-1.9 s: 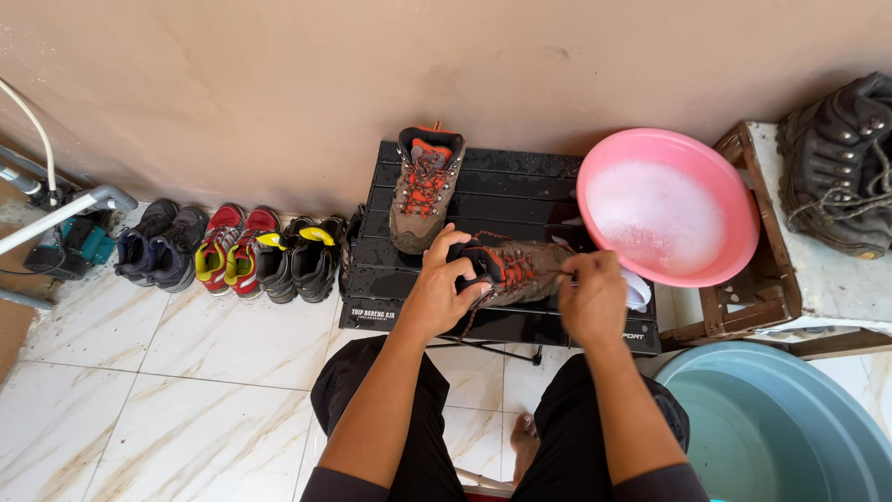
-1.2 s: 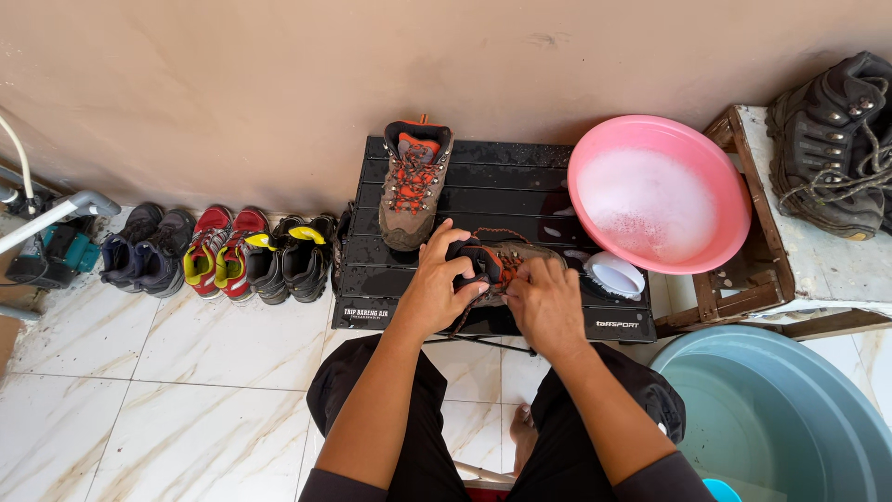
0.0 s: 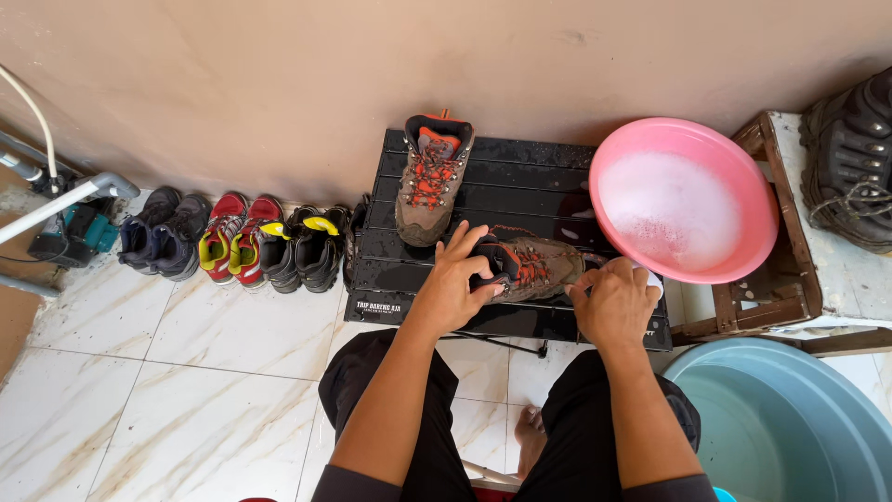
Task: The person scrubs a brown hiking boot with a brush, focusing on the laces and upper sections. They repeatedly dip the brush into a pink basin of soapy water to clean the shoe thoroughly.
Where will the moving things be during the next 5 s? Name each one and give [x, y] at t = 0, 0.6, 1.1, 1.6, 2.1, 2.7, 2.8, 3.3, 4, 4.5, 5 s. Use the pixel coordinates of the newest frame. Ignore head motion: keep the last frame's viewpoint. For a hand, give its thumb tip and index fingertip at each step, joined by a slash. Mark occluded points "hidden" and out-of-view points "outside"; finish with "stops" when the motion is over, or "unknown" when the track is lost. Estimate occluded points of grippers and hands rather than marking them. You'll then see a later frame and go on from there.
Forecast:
left hand: [498, 290]/[490, 283] [501, 288]/[492, 281] [502, 289]/[495, 282] [502, 285]/[490, 278] [503, 286]/[491, 281] [507, 289]/[493, 283] [507, 288]/[493, 283] [510, 287]/[494, 281] [511, 286]/[503, 280] [508, 282]/[499, 268] [511, 282]/[501, 266]
right hand: [575, 292]/[583, 292] [530, 301]/[539, 276] [519, 296]/[524, 293] [536, 293]/[546, 300] [520, 289]/[525, 293] [517, 302]/[526, 296] [518, 306]/[525, 304] [524, 298]/[531, 299] [535, 250]/[532, 275] [528, 264]/[544, 271] [532, 274]/[528, 266]

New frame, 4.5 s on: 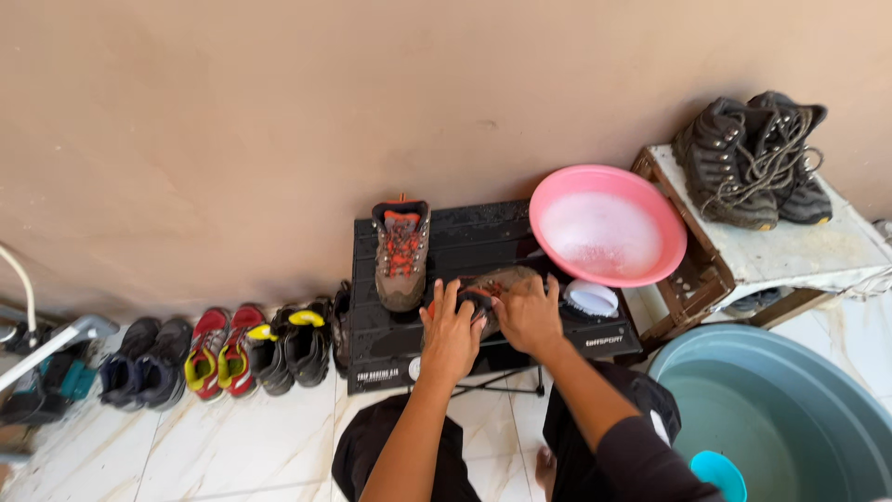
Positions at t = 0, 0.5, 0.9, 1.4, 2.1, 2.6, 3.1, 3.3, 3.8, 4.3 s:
left hand: [483, 322]/[472, 313] [485, 321]/[473, 310] [488, 328]/[477, 323] [485, 334]/[477, 326] [474, 318]/[467, 313] [471, 310]/[465, 308] [472, 306]/[465, 305] [471, 304]/[464, 303] [479, 315]/[472, 314] [479, 320]/[471, 317]
right hand: [495, 302]/[511, 306] [502, 311]/[497, 306] [501, 294]/[505, 318] [499, 294]/[506, 317] [492, 329]/[498, 317] [484, 314]/[481, 310] [472, 337]/[471, 333] [480, 316]/[486, 308] [480, 320]/[480, 328] [482, 332]/[480, 344]

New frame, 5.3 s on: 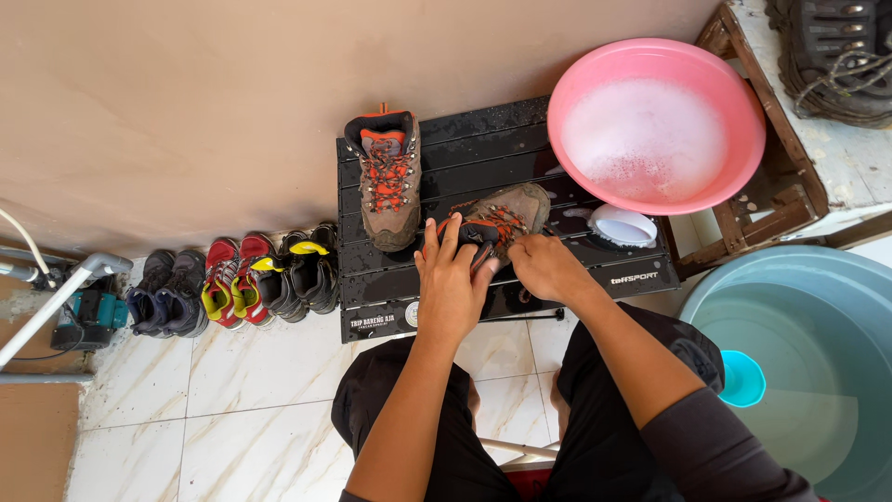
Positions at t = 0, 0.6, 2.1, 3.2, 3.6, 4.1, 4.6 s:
brown hiking boot with orange trim: [492, 229] [496, 231] [498, 228] [492, 230] [485, 252] [490, 269] [482, 275]
left hand: [494, 264]/[478, 252] [483, 275]/[471, 277] [493, 263]/[480, 256] [476, 267]/[466, 268] [452, 282]/[466, 272] [441, 263]/[455, 250] [463, 248]/[462, 231]
right hand: [517, 244]/[511, 258] [543, 223]/[565, 248] [518, 255]/[514, 262] [550, 241]/[557, 229] [524, 271]/[515, 233] [527, 292]/[541, 261] [506, 262]/[500, 241]

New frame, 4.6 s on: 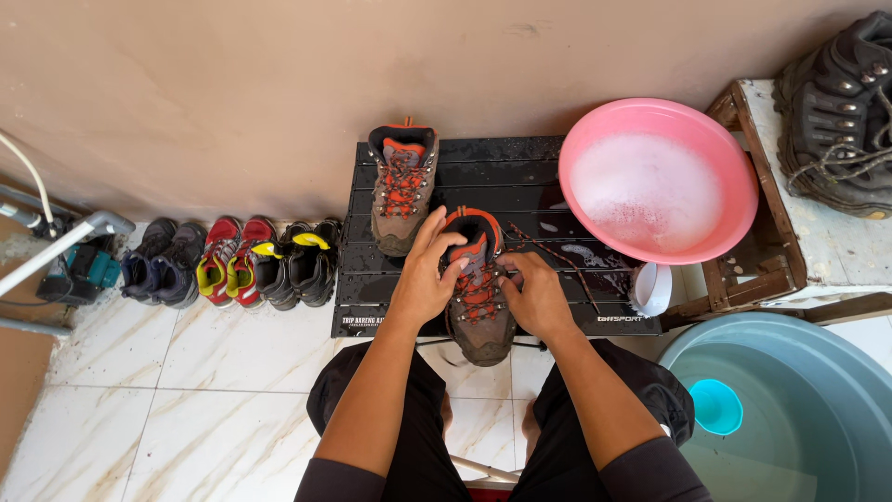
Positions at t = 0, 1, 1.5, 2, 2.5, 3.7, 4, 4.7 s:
left hand: [463, 260]/[465, 244] [485, 278]/[477, 269] [466, 272]/[482, 262] [454, 259]/[466, 227] [467, 256]/[455, 236] [502, 265]/[482, 247] [488, 253]/[479, 255] [478, 265]/[494, 251]
right hand: [501, 280]/[498, 260] [505, 247]/[504, 239] [494, 273]/[495, 274] [490, 270]/[495, 273] [494, 271]/[501, 276] [507, 272]/[500, 282] [491, 296]/[495, 300] [498, 303]/[507, 303]

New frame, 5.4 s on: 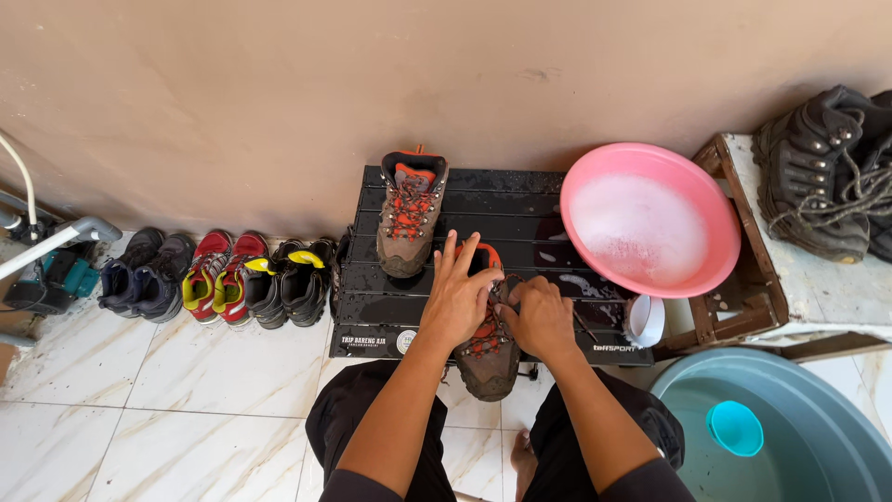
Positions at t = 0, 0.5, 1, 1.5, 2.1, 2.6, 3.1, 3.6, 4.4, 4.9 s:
left hand: [486, 287]/[500, 279] [491, 285]/[498, 276] [493, 288]/[498, 277] [493, 287]/[499, 276] [490, 287]/[496, 278] [484, 287]/[498, 276] [485, 288]/[491, 278] [489, 287]/[495, 278] [492, 290]/[491, 281] [480, 288]/[478, 288]
right hand: [504, 311]/[513, 307] [508, 316]/[514, 312] [510, 313]/[516, 308] [515, 311]/[518, 310] [514, 321]/[519, 324] [486, 427]/[450, 414] [524, 462]/[521, 455] [515, 321]/[517, 322] [508, 312]/[513, 318] [513, 323]/[511, 321]

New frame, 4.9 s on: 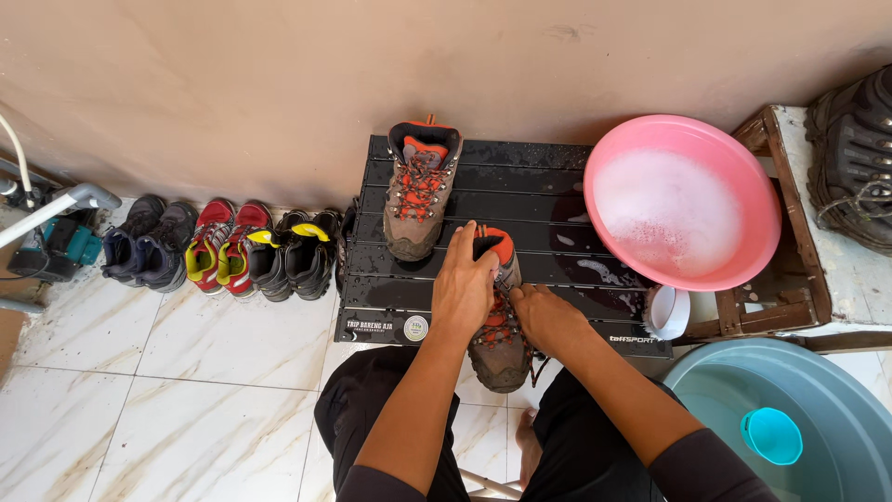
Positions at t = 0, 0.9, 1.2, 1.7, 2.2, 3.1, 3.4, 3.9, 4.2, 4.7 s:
brown hiking boot with orange trim: [496, 311] [498, 308] [497, 310] [499, 310] [497, 308] [503, 307] [509, 280] [507, 297] [508, 302] [494, 300]
left hand: [491, 272]/[488, 273] [501, 281]/[512, 272] [502, 278]/[516, 266] [503, 278]/[519, 245] [504, 278]/[519, 245] [509, 273]/[516, 243] [484, 244]/[475, 217] [504, 263]/[504, 231] [516, 275]/[507, 237] [479, 276]/[459, 250]
right hand: [524, 308]/[522, 305] [525, 293]/[527, 295] [529, 291]/[520, 297] [519, 281]/[519, 271] [522, 263]/[522, 259] [550, 318]/[549, 312] [569, 366]/[574, 374] [592, 274]/[597, 264] [541, 307]/[545, 286] [530, 281]/[537, 278]

